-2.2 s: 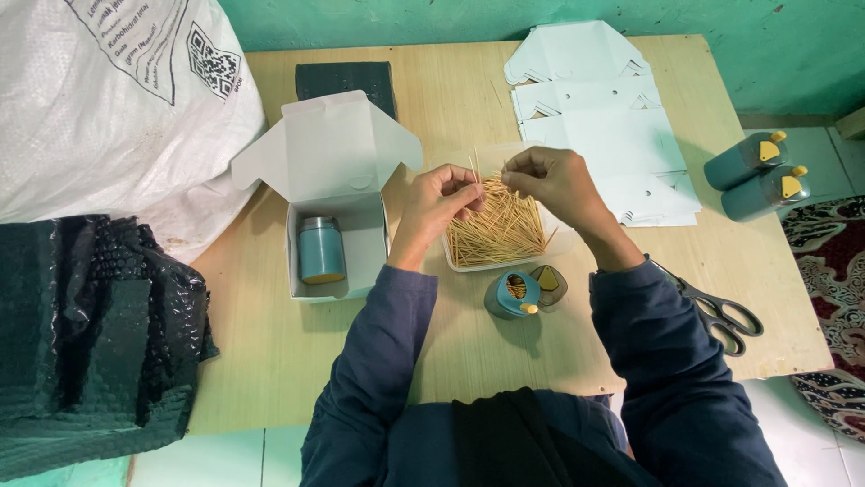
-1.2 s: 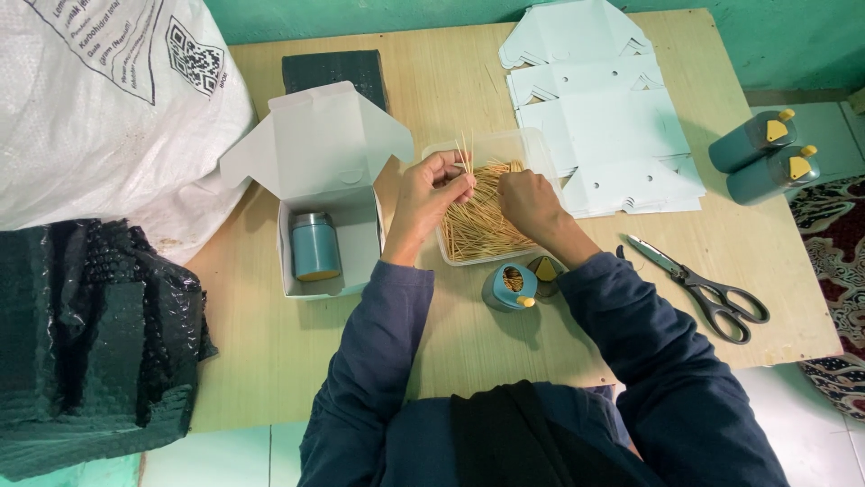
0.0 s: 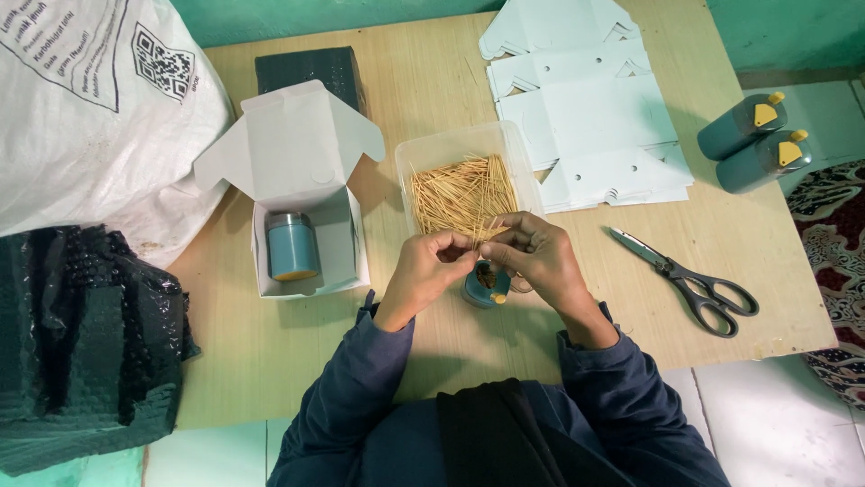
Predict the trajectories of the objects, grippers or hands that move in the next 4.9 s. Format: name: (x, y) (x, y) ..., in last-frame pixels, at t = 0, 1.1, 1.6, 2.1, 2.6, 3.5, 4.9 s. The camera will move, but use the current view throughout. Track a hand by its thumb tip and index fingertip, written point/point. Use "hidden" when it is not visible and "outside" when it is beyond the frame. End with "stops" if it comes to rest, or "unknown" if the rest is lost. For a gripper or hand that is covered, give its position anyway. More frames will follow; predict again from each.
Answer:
small bunch of wooden toothpicks: (485, 235) (477, 261) (476, 269) hidden hidden hidden hidden
left hand: (483, 255)/(482, 251) (471, 259)/(479, 252) (467, 270)/(474, 264) (462, 273)/(469, 265) (472, 292)/(472, 258) (436, 181)/(441, 180) (440, 185)/(443, 189)
right hand: (485, 253)/(490, 228) (479, 264)/(477, 256) (483, 270)/(483, 266) (500, 253)/(499, 247) (487, 269)/(477, 252) (457, 149)/(453, 141) (469, 144)/(469, 139)

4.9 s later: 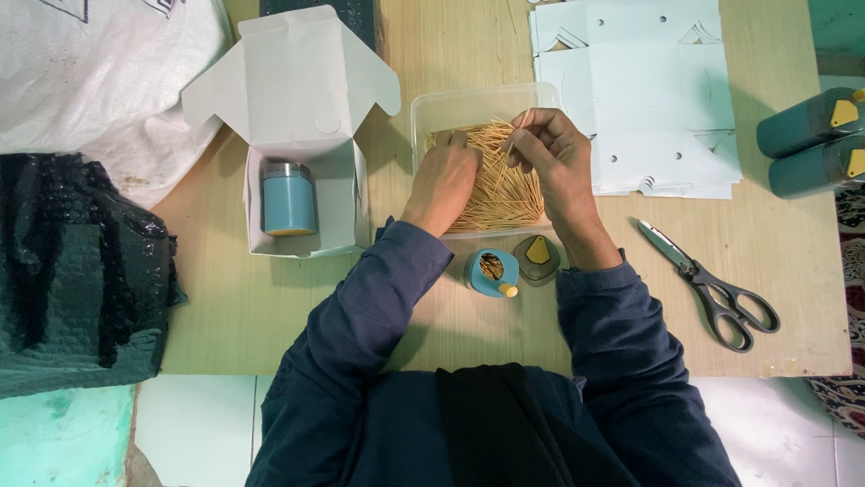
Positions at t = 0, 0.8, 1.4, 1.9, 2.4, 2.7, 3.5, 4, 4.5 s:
small bunch of wooden toothpicks: (518, 130) (498, 133) (521, 124) (524, 124) (530, 119) (510, 132) (522, 124) (526, 118) (513, 127)
left hand: (469, 165)/(471, 170) (486, 132)/(484, 134) (492, 148)/(502, 142) (494, 158)/(495, 159) (486, 118)/(486, 118) (491, 127)/(491, 126) (492, 171)/(481, 176) (497, 135)/(497, 137) (501, 134)/(503, 129)
right hand: (517, 132)/(516, 125) (493, 149)/(493, 139) (519, 129)/(515, 126) (517, 133)/(515, 122) (519, 127)/(519, 127) (506, 143)/(508, 140) (515, 133)/(515, 136) (520, 129)/(520, 131) (507, 137)/(510, 138)

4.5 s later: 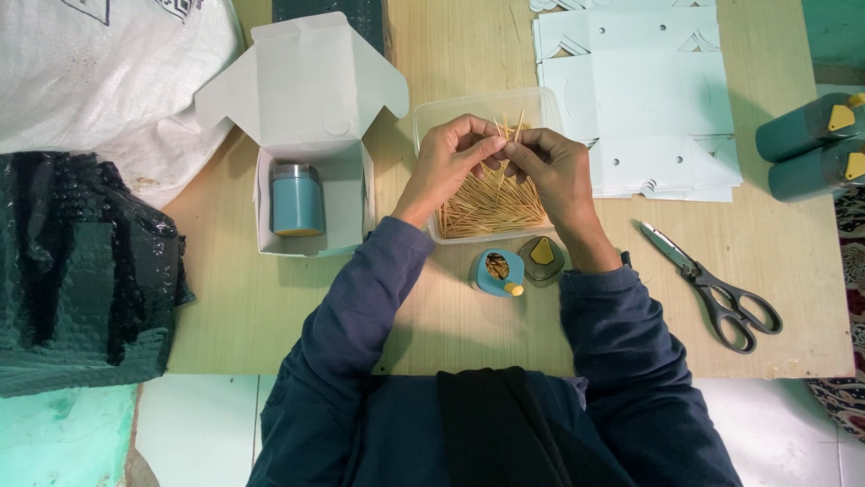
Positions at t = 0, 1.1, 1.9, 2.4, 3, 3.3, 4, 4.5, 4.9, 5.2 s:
small bunch of wooden toothpicks: (512, 135) (503, 142) (523, 256) (506, 270) (501, 273) hidden hidden hidden hidden hidden
left hand: (501, 141)/(502, 137) (502, 147)/(502, 149) (523, 258)/(524, 253) (497, 265)/(503, 263) (497, 284)/(498, 280) (495, 242)/(497, 238) (477, 176)/(485, 141) (488, 179)/(495, 160) (511, 188)/(512, 179) (521, 198)/(517, 195)
right hand: (507, 145)/(509, 145) (494, 163)/(497, 156) (531, 252)/(533, 249) (517, 268)/(520, 264) (514, 276)/(514, 276) (529, 230)/(529, 227) (515, 174)/(518, 173) (516, 156)/(522, 189) (516, 155)/(517, 181) (516, 159)/(506, 155)

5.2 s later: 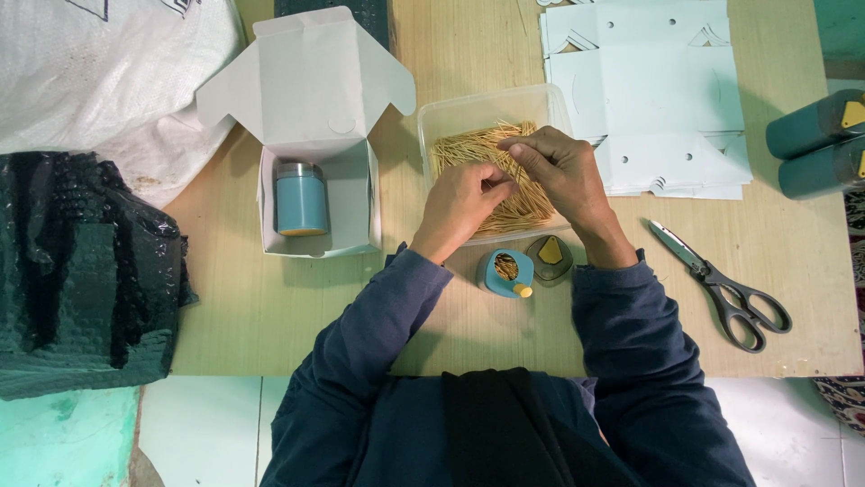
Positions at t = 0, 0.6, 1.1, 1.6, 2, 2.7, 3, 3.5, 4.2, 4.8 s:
small bunch of wooden toothpicks: hidden (494, 148) (501, 152) (485, 140) (505, 148) (500, 144) (493, 139) (498, 138) (518, 153) (517, 156)
left hand: (518, 185)/(514, 182) (500, 167)/(502, 158) (503, 168)/(506, 164) (496, 162)/(492, 160) (507, 165)/(508, 164) (499, 160)/(503, 158) (497, 157)/(497, 156) (497, 155)/(498, 154) (510, 170)/(513, 167) (511, 178)/(511, 177)
right hand: (512, 144)/(501, 140) (545, 126)/(529, 123) (540, 127)/(519, 118) (515, 172)/(513, 175) (522, 142)/(518, 138) (528, 132)/(525, 128) (506, 179)/(506, 175) (513, 154)/(510, 151) (531, 132)/(531, 131) (525, 137)/(523, 123)

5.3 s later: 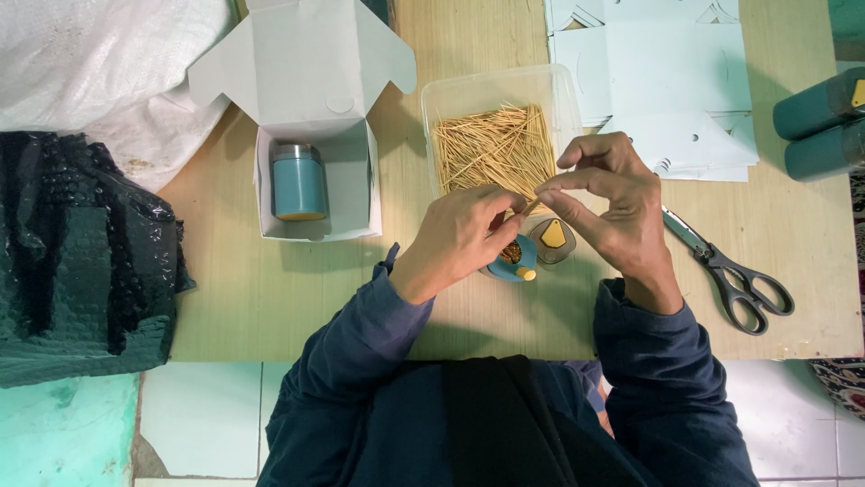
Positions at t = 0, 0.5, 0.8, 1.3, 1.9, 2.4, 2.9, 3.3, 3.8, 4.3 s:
small bunch of wooden toothpicks: (531, 206) (510, 242) (505, 249) (502, 249) hidden hidden hidden hidden hidden hidden
small bunch of wooden toothpicks: hidden hidden hidden hidden hidden hidden hidden (498, 109) (548, 82) (554, 75)
left hand: (522, 215)/(522, 211) (497, 244)/(500, 236) (492, 245)/(497, 244) (489, 246)/(495, 240) (488, 246)/(494, 239) (484, 163)/(492, 160) (473, 166)/(484, 144) (501, 117)/(501, 91) (503, 118)/(518, 102) (490, 142)/(492, 150)
right hand: (540, 194)/(544, 187) (526, 239)/(526, 232) (513, 246)/(513, 241) (515, 248)/(511, 242) (506, 246)/(511, 243) (521, 151)/(520, 146) (513, 127)/(509, 119) (510, 131)/(507, 120) (538, 96)/(539, 87) (543, 93)/(543, 76)

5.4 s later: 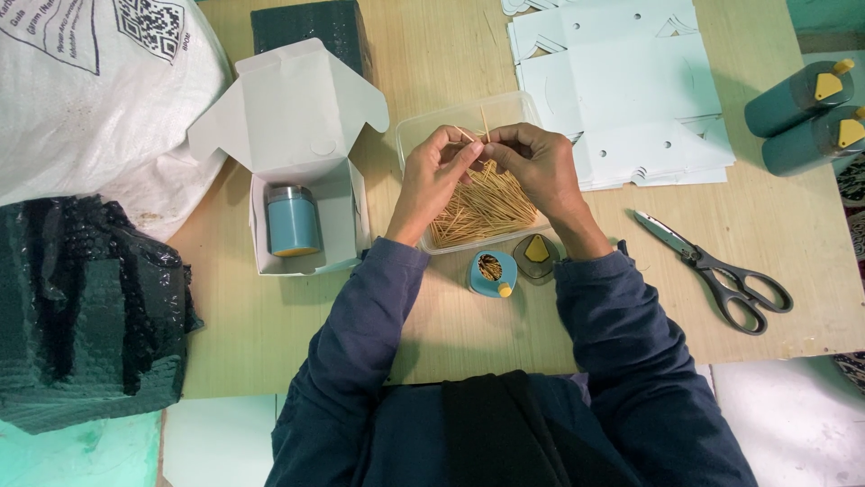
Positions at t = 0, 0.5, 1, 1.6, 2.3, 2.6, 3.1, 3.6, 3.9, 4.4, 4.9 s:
small bunch of wooden toothpicks: (485, 133) (493, 127) (494, 122) (509, 112) (489, 130) (487, 133) (517, 108) (508, 115) stops
left hand: (478, 145)/(477, 145) (475, 147)/(473, 134) (465, 181)/(468, 183) (482, 171)/(480, 172) (480, 143)/(480, 136) (481, 144)/(479, 138) (499, 175)/(495, 167) (506, 198)/(496, 199) (503, 188)/(499, 192) (495, 167)/(494, 161) (487, 190)/(485, 195)
right hand: (482, 148)/(485, 139) (495, 138)/(497, 136) (497, 138)/(499, 138) (507, 125)/(508, 129) (492, 141)/(495, 142) (487, 148)/(489, 148) (517, 123)/(514, 130) (508, 127)/(506, 135) stops

